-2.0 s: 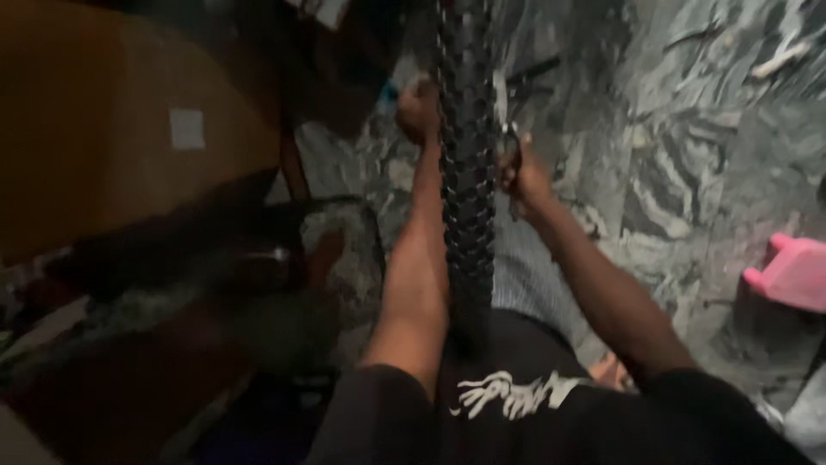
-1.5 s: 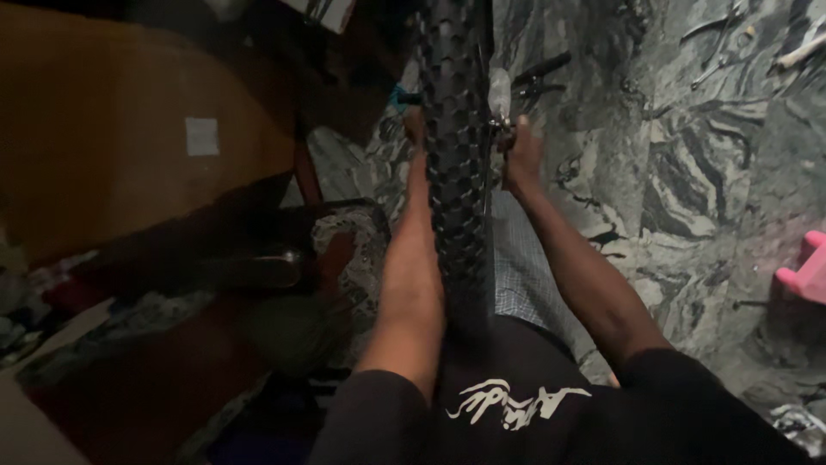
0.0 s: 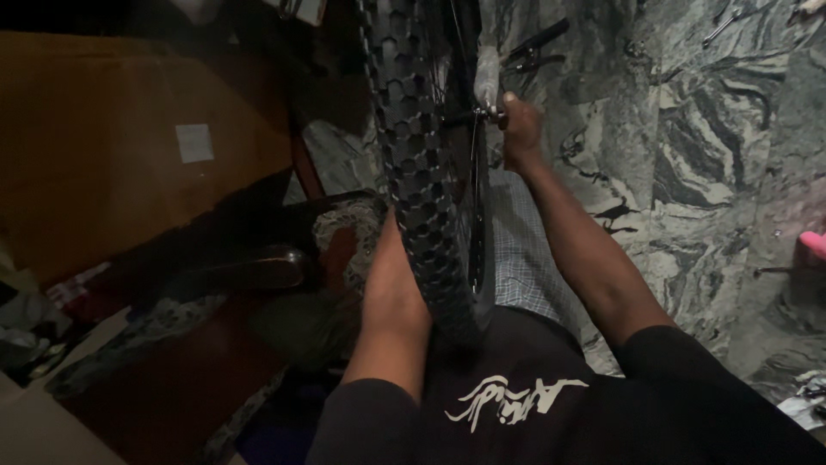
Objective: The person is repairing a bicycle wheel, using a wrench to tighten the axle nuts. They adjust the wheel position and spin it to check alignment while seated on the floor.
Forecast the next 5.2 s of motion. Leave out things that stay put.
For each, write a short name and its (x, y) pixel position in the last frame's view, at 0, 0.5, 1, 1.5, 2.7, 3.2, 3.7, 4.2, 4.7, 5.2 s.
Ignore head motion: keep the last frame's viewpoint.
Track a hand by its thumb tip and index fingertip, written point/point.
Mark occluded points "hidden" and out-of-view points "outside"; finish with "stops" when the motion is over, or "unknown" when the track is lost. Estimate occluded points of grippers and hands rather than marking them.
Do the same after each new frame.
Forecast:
bicycle frame with knobby front wheel: (432, 123) (428, 123) (433, 126) (430, 127) (440, 123) (436, 117) (429, 76) stops
silver ring wrench: (502, 132) (494, 137) (503, 128) (506, 127) (502, 130) (515, 142) (580, 185) (594, 173) (717, 136) outside
small metal spanner: hidden hidden hidden hidden hidden hidden hidden (388, 298) (485, 196) (596, 80)
left hand: (415, 140)/(413, 158) (414, 141)/(412, 157) (416, 150)/(414, 162) (417, 154)/(417, 164) (412, 130)/(414, 134) (410, 103)/(412, 105) (413, 153)/(420, 149) (368, 295)/(374, 286) (646, 276)/(637, 269) (685, 23)/(663, 22)
right hand: (510, 95)/(501, 116) (506, 124)/(495, 137) (514, 121)/(502, 150) (512, 93)/(503, 113) (507, 122)/(500, 144) (532, 111)/(506, 138) (575, 198)/(570, 211) (585, 178)/(592, 191) (693, 155)/(693, 167) (760, 12)/(756, 25)

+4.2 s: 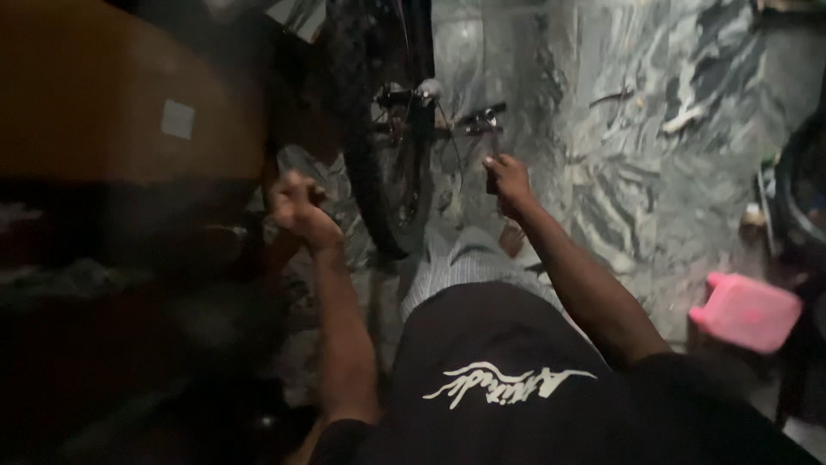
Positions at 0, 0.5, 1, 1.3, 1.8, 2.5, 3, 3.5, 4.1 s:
bicycle frame with knobby front wheel: (387, 103) (387, 103) (387, 103) (387, 103) (387, 103) (387, 103) (411, 12) (423, 19) (420, 10)
silver ring wrench: (494, 155) (571, 129) (585, 33) outside outside outside outside hidden hidden
small metal spanner: (314, 196) (405, 131) (489, 71) (496, 40) outside outside hidden hidden hidden
left hand: (297, 183)/(304, 185) (484, 120)/(480, 118) (539, 39)/(530, 43) outside outside outside outside outside outside
right hand: (488, 159)/(493, 170) (557, 142)/(558, 153) (587, 51)/(587, 60) (548, 7)/(541, 18) outside outside outside outside outside

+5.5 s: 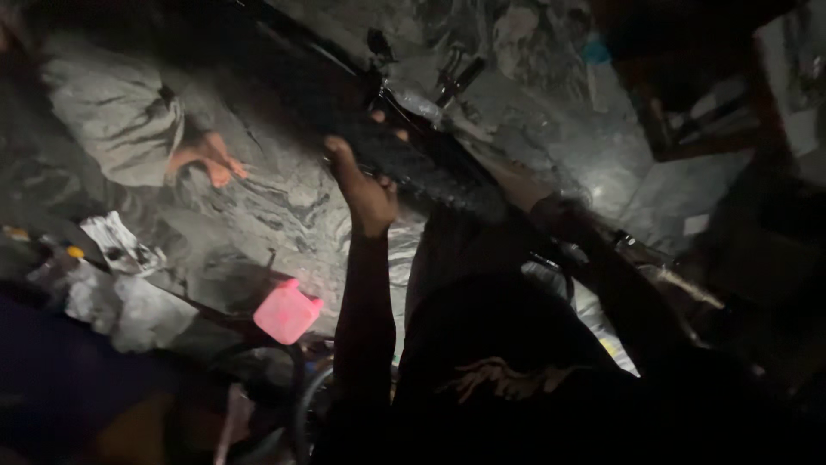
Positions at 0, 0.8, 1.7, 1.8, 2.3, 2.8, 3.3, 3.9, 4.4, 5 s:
bicycle frame with knobby front wheel: (478, 174) (403, 152) (464, 378) stops
silver ring wrench: hidden hidden (427, 388) (423, 411) (385, 426) (359, 464) (368, 464) (416, 446) (421, 453) (409, 438)
small metal spanner: hidden hidden hidden hidden hidden (343, 459) outside hidden hidden hidden
left hand: (323, 144)/(377, 119) (202, 20)/(248, 14) (439, 394)/(432, 393) (434, 423)/(425, 419) (393, 442)/(377, 429) outside/(354, 460) outside (410, 449)/(407, 446) (415, 459)/(412, 450) (407, 445)/(417, 435)
right hand: (539, 213)/(547, 208) (460, 194)/(470, 186) (399, 370)/(424, 369) (397, 383)/(406, 378) (361, 411)/(371, 413) (341, 451)/(347, 454) outside outside outside outside

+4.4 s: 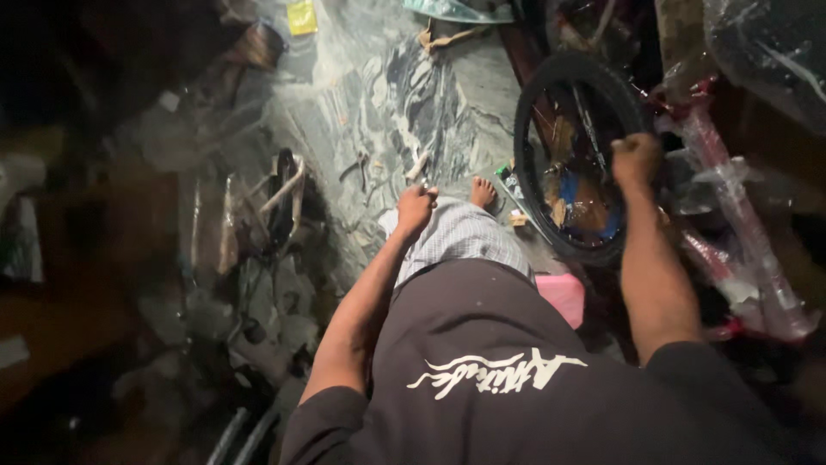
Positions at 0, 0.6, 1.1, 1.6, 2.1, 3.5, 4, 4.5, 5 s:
silver ring wrench: (423, 192) (422, 217) (425, 222) hidden hidden (312, 122) (315, 126) hidden hidden
loose spoked bicycle wheel with black tire: (583, 158) (583, 162) (550, 162) (460, 134) (313, 83) hidden (258, 60) (274, 70) (288, 97)
left hand: (435, 193)/(433, 201) (430, 213)/(420, 205) (433, 221)/(425, 225) (395, 235)/(390, 237) (370, 225)/(373, 226) (312, 119)/(314, 121) (316, 125)/(313, 127) (251, 100)/(251, 103) (270, 114)/(274, 109)
right hand: (612, 139)/(622, 140) (617, 157)/(653, 142) (552, 167)/(580, 136) (451, 148)/(452, 119) (300, 87)/(285, 72) unknown

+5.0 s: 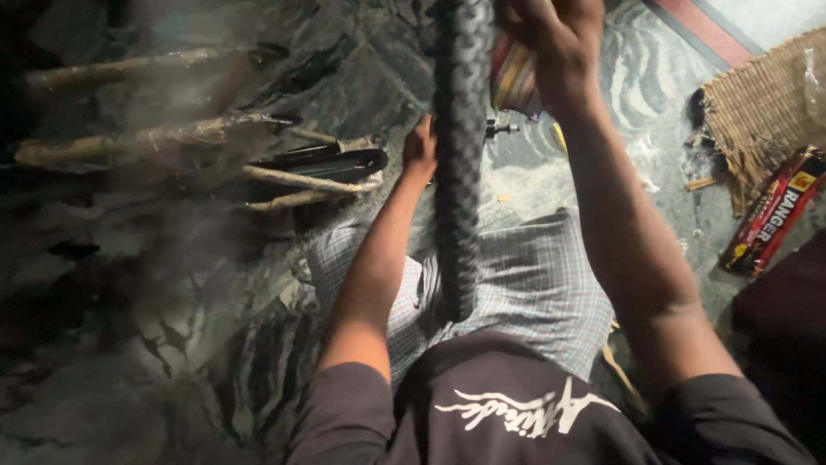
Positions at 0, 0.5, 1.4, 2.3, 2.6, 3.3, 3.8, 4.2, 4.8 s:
loose spoked bicycle wheel with black tire: (465, 132) (506, 141) (501, 130) (502, 132) (510, 135) (509, 142) (520, 136) (520, 133) (509, 137)
left hand: (429, 117)/(439, 119) (450, 124)/(453, 133) (441, 125)/(443, 124) (441, 119)/(441, 118) (440, 110)/(437, 127) (425, 117)/(437, 148) (418, 110)/(439, 140) (454, 116)/(450, 122) (446, 115)/(442, 127)
right hand: (521, 23)/(520, 33) (529, 136)/(534, 134) (515, 123)/(514, 133) (514, 122)/(515, 134) (518, 120)/(515, 129) (514, 130)/(512, 143) (528, 124)/(526, 135) (523, 120)/(524, 130) (511, 121)/(515, 132)

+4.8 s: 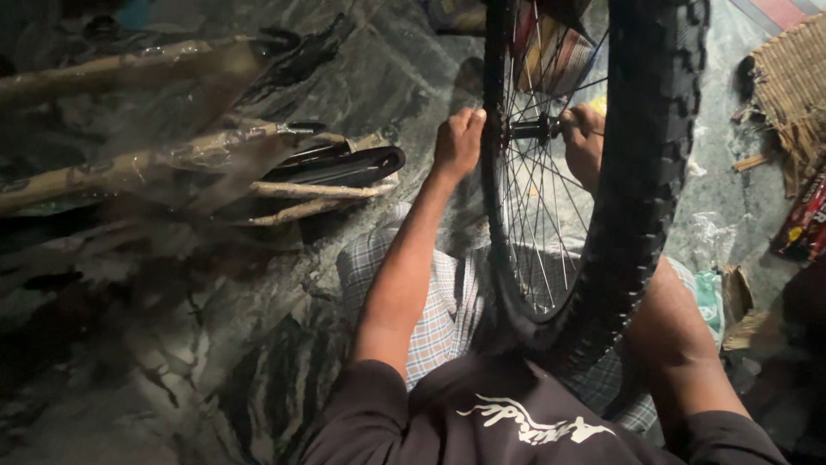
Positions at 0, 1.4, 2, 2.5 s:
left hand: (483, 110)/(477, 124) (481, 127)/(482, 128) (484, 119)/(477, 129) (492, 143)/(490, 138)
right hand: (565, 114)/(568, 126) (573, 109)/(574, 108) (566, 114)/(569, 118) (576, 123)/(569, 134)

